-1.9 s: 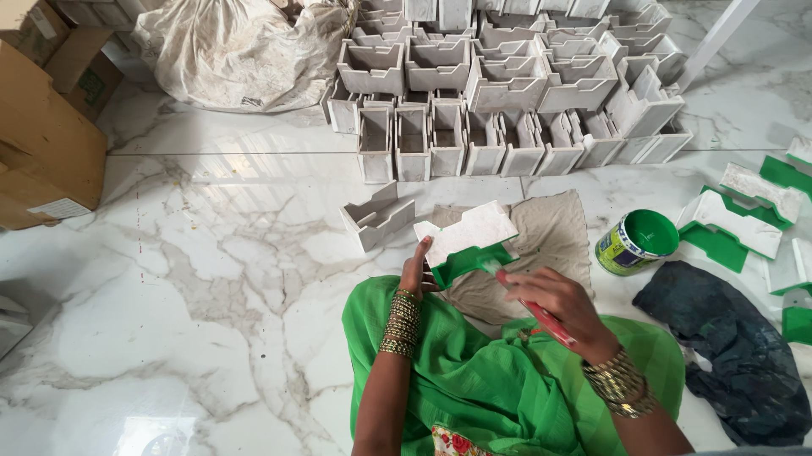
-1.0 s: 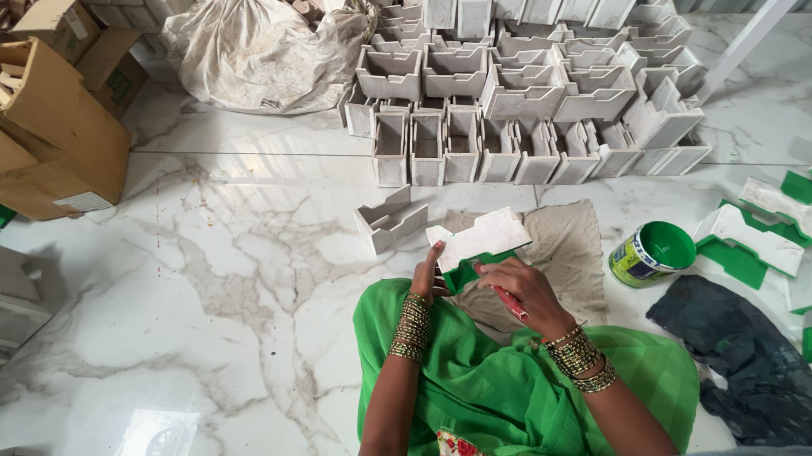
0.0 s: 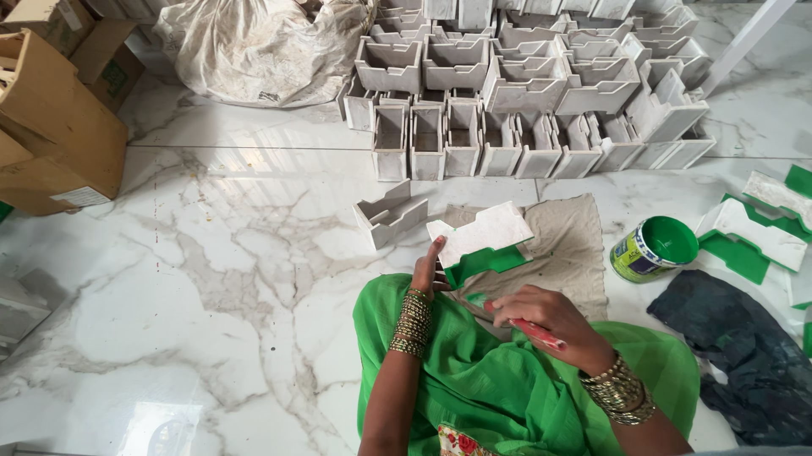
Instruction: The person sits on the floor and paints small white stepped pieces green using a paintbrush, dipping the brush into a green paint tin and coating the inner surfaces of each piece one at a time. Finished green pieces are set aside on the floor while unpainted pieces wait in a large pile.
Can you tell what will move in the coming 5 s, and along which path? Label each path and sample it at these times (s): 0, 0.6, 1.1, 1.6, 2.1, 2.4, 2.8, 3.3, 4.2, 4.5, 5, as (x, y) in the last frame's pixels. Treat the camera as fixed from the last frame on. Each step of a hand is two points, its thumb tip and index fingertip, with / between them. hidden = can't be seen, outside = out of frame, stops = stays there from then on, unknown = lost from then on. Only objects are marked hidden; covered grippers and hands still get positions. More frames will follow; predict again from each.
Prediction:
white and green stepped piece: (481, 242) (481, 241) (478, 241) (477, 241) (480, 246) (476, 243) (478, 247) (450, 239) (440, 247) (438, 245) (440, 239)
red-handled paintbrush: (521, 324) (501, 315) (514, 287) (570, 290) (565, 282) (590, 293) (571, 289) (699, 267) (670, 256) (729, 288) (720, 298)
left hand: (440, 236)/(454, 256) (440, 235)/(454, 257) (438, 236)/(452, 257) (434, 235)/(449, 256) (440, 237)/(451, 256) (436, 235)/(448, 255) (438, 236)/(450, 255) (408, 244)/(414, 241) (395, 255)/(412, 250) stops
right hand: (516, 328)/(501, 320) (496, 319)/(488, 311) (509, 287)/(494, 278) (562, 286)/(546, 279) (558, 283)/(547, 278) (580, 296)/(569, 289) (564, 291)/(552, 285) (673, 263)/(690, 253) (653, 254)/(667, 246) (717, 281)/(738, 278) (712, 286)/(730, 288)

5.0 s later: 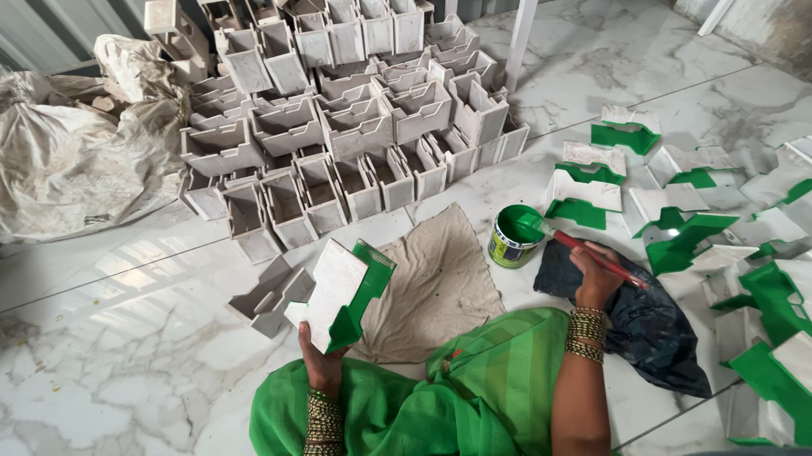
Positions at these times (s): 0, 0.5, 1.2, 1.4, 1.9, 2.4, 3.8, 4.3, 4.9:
red-handled paintbrush: (585, 251) (579, 253) (475, 298) (426, 307) (406, 304) (405, 309) (414, 313) (430, 322) (441, 328)
right hand: (576, 244)/(589, 240) (572, 243)/(585, 238) (473, 301)/(485, 288) (420, 312)/(431, 306) (394, 301)/(399, 294) (391, 306)/(398, 297) (402, 308)/(407, 298) (417, 322)/(426, 312) (428, 327)/(437, 317)

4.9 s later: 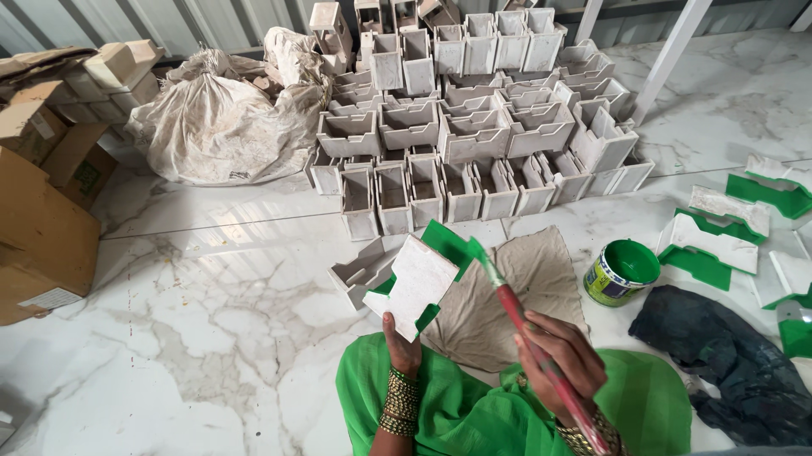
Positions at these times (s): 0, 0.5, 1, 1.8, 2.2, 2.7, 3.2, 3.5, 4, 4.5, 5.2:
white and green stepped piece: (420, 279) (415, 277) (408, 279) (422, 271) (447, 278) (451, 283) stops
red-handled paintbrush: (532, 339) (552, 342) (554, 344) (638, 328) (635, 358) (519, 369) (487, 352) (482, 350) (474, 351) (478, 355) (502, 380)
left hand: (384, 314)/(395, 292) (381, 315)/(391, 293) (374, 315)/(389, 293) (424, 317)/(397, 290) (438, 313)/(403, 301) (436, 315)/(405, 312) (446, 317)/(410, 311) (449, 319)/(411, 311) (448, 320)/(412, 312) stops
right hand: (517, 336)/(531, 328) (537, 337)/(549, 329) (538, 337)/(552, 327) (632, 333)/(655, 328) (630, 368)/(645, 368) (504, 372)/(503, 361) (471, 347)/(467, 337) (469, 348)/(465, 338) (459, 347)/(457, 335) (460, 350)/(460, 335) (487, 380)/(488, 366)

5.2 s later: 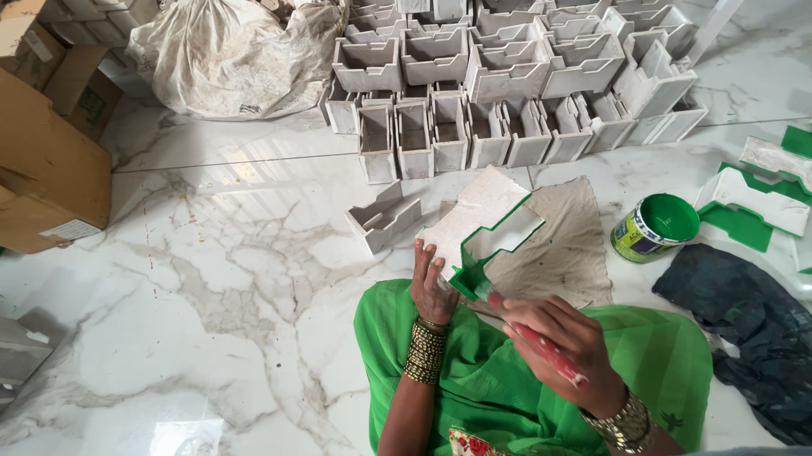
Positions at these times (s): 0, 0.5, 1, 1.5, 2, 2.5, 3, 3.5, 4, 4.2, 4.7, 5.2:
red-handled paintbrush: (525, 331) (546, 350) (513, 289) (521, 300) (600, 335) (550, 283) (513, 268) (540, 291) (573, 295) (540, 274) (555, 286) (532, 266)
right hand: (510, 330)/(512, 317) (526, 349)/(531, 335) (499, 289)/(499, 274) (504, 294)/(504, 282) (567, 323)/(583, 313) (526, 280)/(540, 266) (493, 265)/(500, 252) (519, 283)/(531, 271) (549, 290)/(561, 278) (518, 270)/(529, 258) (530, 281)/(542, 268) (512, 260)/(521, 248)

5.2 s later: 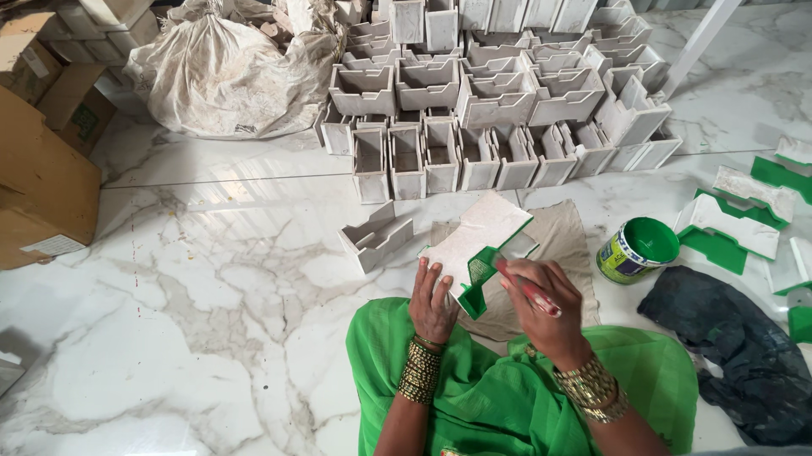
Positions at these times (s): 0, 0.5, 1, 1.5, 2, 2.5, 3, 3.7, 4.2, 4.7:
white and green stepped piece: (477, 251) (476, 250) (475, 249) (475, 249) (468, 246) (471, 249) (468, 249) (402, 241) (412, 240) (412, 239)
red-handled paintbrush: (523, 285) (517, 283) (516, 280) (545, 290) (568, 318) (508, 320) (555, 346) (524, 356) (452, 324) (464, 328)
left hand: (455, 287)/(446, 276) (451, 290)/(447, 277) (453, 289)/(445, 277) (453, 289)/(445, 276) (455, 286)/(433, 273) (452, 291)/(433, 277) (450, 284)/(424, 270) (375, 280)/(398, 257) stops
right hand: (503, 279)/(512, 267) (498, 277)/(503, 268) (494, 274)/(501, 261) (523, 283)/(533, 268) (538, 313)/(551, 297) (484, 320)/(490, 305) (528, 347)/(539, 328) (512, 362)/(523, 352) (447, 326)/(440, 314) (461, 333)/(455, 319)

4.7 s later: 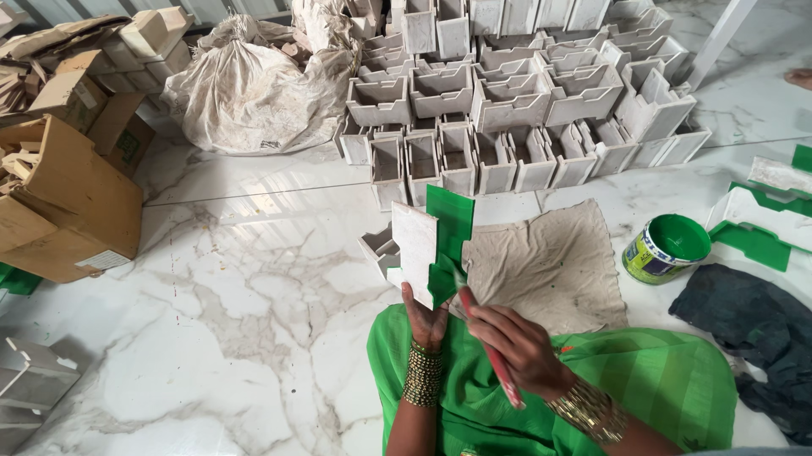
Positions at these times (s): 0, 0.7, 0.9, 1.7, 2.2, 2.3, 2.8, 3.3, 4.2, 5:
white and green stepped piece: (431, 244) (423, 251) (425, 254) (431, 279) (433, 278) (431, 278) (431, 297) (431, 301) (425, 305) (423, 264)
red-handled paintbrush: (483, 332) (510, 354) (540, 355) (481, 336) (526, 359) (557, 373) (479, 350) (547, 392) (519, 392) (551, 352)
left hand: (402, 286)/(418, 267) (394, 288)/(419, 268) (395, 291)/(421, 268) (396, 306)/(433, 275) (398, 305)/(423, 275) (396, 306)/(418, 274) (402, 304)/(429, 280) (404, 298)/(429, 274) (396, 291)/(421, 266) (397, 301)/(415, 271)
right hand: (481, 337)/(474, 323) (504, 366)/(506, 352) (525, 366)/(540, 348) (461, 333)/(476, 317) (502, 358)/(515, 339) (526, 371)/(537, 349) (456, 343)/(468, 329) (521, 390)/(532, 371) (506, 395)/(518, 379) (550, 384)/(565, 361)

